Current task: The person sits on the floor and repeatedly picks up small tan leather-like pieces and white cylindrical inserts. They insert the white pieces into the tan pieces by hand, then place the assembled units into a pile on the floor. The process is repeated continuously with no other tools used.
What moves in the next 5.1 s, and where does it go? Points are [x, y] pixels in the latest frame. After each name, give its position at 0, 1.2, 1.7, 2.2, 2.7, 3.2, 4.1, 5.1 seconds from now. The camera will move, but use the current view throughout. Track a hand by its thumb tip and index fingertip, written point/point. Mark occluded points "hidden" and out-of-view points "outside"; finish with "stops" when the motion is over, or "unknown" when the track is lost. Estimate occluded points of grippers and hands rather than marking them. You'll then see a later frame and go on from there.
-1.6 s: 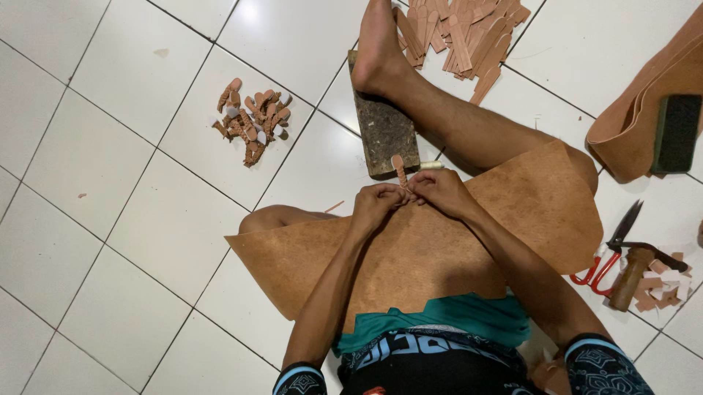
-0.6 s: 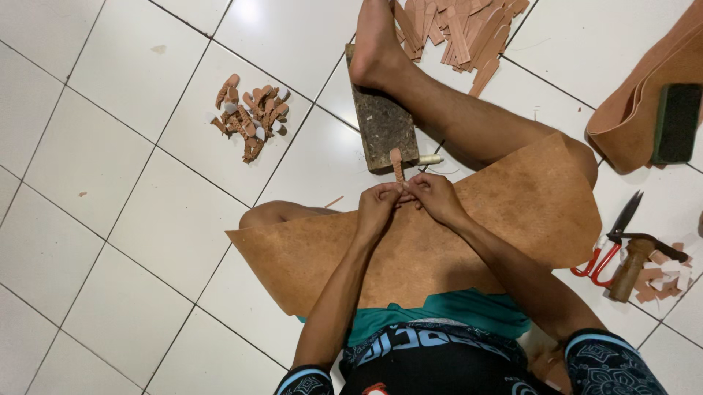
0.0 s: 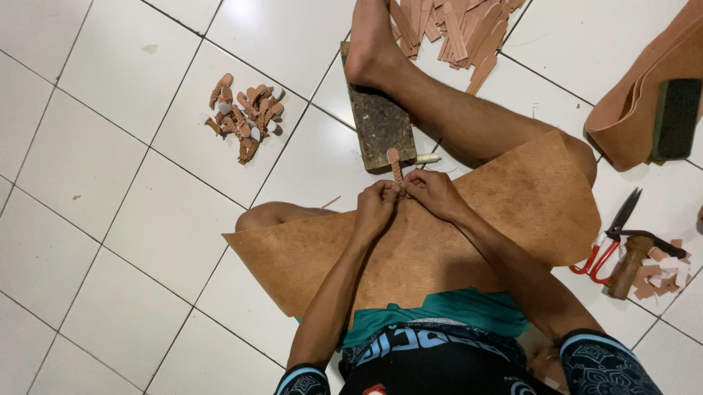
tan leather strip with rounded tip: [395, 167] [399, 167] [399, 164] [403, 199] [405, 224] [380, 249] [432, 218] [387, 194]
small cream thread spool: [427, 158] [427, 158] [427, 158] [427, 158] [427, 158] [427, 158] [480, 163] [454, 231]
left hand: [396, 186]/[397, 187] [399, 185]/[405, 188] [389, 150]/[390, 157] [403, 205]/[401, 195] [412, 229]/[410, 221] [392, 246]/[392, 247] [438, 221]/[442, 214] [388, 195]/[393, 191]
right hand: [403, 184]/[404, 185] [407, 185]/[405, 186] [404, 180]/[403, 180] [410, 200]/[412, 197] [422, 225]/[417, 215] [428, 201]/[428, 197] [493, 157]/[469, 149] [430, 232]/[429, 228]

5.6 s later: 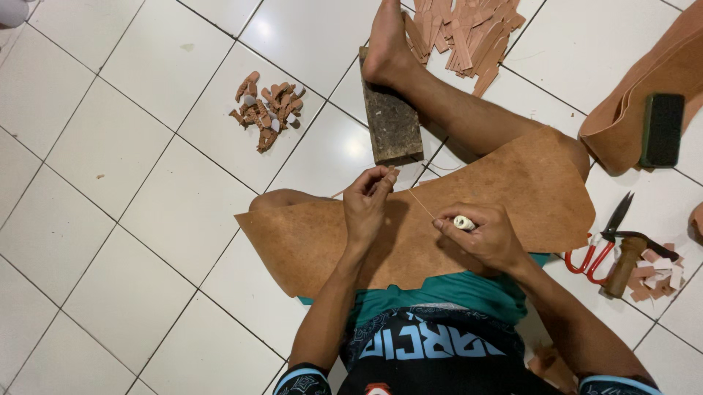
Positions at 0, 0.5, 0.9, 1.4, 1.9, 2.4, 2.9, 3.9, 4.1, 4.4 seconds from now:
tan leather strip with rounded tip: [391, 177] [434, 214] [428, 204] [424, 211] [437, 213] [441, 265] [408, 197] [399, 180] [398, 186] [359, 176]
small cream thread spool: [464, 223] [460, 192] [463, 208] [455, 226] [460, 197] [457, 183] [431, 192] [471, 194] [435, 198] [436, 220]
left hand: [394, 176]/[395, 174] [437, 217]/[436, 207] [428, 210]/[429, 199] [425, 212]/[423, 205] [428, 218]/[425, 209] [436, 265]/[445, 218] [420, 204]/[414, 163] [400, 184]/[388, 177] [404, 192]/[390, 176] [348, 164]/[340, 152]
right hand: [440, 225]/[439, 220] [434, 203]/[431, 197] [437, 209]/[433, 198] [434, 220]/[433, 213] [432, 204]/[430, 200] [434, 182]/[433, 192] [423, 204]/[431, 182] [439, 200]/[426, 191] [420, 191]/[415, 177] [413, 213]/[408, 210]

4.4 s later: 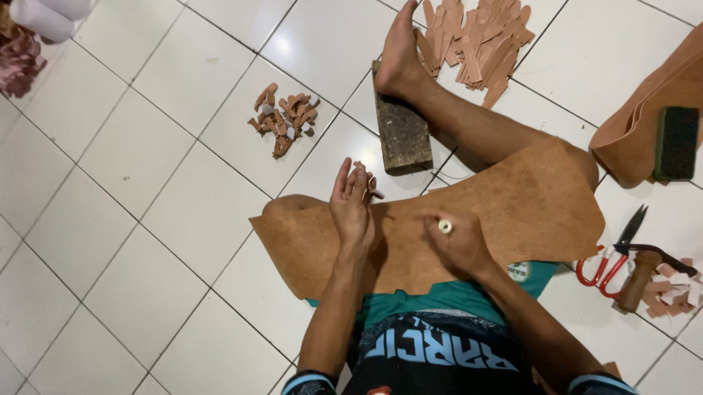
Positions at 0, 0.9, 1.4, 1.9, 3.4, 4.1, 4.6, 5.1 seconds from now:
tan leather strip with rounded tip: [370, 183] [339, 155] hidden hidden hidden hidden hidden hidden
small cream thread spool: [445, 227] [444, 198] [441, 215] [432, 187] [441, 168] hidden hidden hidden
tan leather strip with rounded tip: hidden hidden hidden hidden [417, 201] [414, 184] stops
left hand: [360, 171]/[352, 160] [321, 173]/[321, 160] [445, 323]/[502, 299] unknown
right hand: [422, 220]/[417, 217] [425, 199]/[421, 190] [427, 215]/[426, 211] [429, 191]/[430, 182] [423, 178]/[422, 175] [415, 157]/[419, 161] [415, 165]/[419, 167] [419, 171]/[418, 179]

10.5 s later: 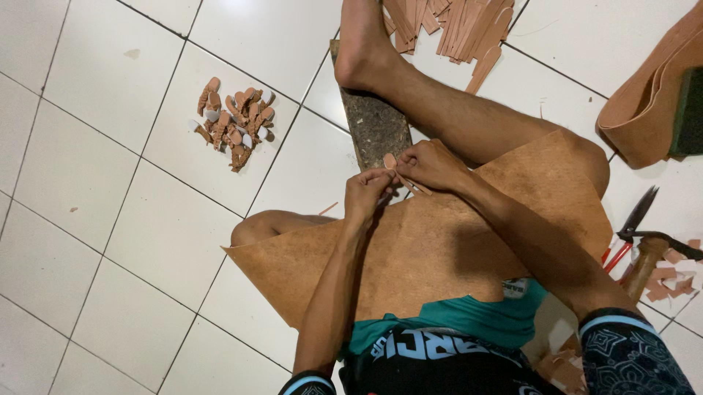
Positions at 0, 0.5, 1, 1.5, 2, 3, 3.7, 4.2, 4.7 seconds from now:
right hand: [399, 168]/[402, 168] [400, 166]/[404, 167] [402, 169]/[399, 176] [400, 175]/[400, 169] [399, 173]/[402, 170] [398, 178]/[397, 175] [399, 177]/[399, 172] [399, 175]/[403, 172] [402, 174]/[399, 185]

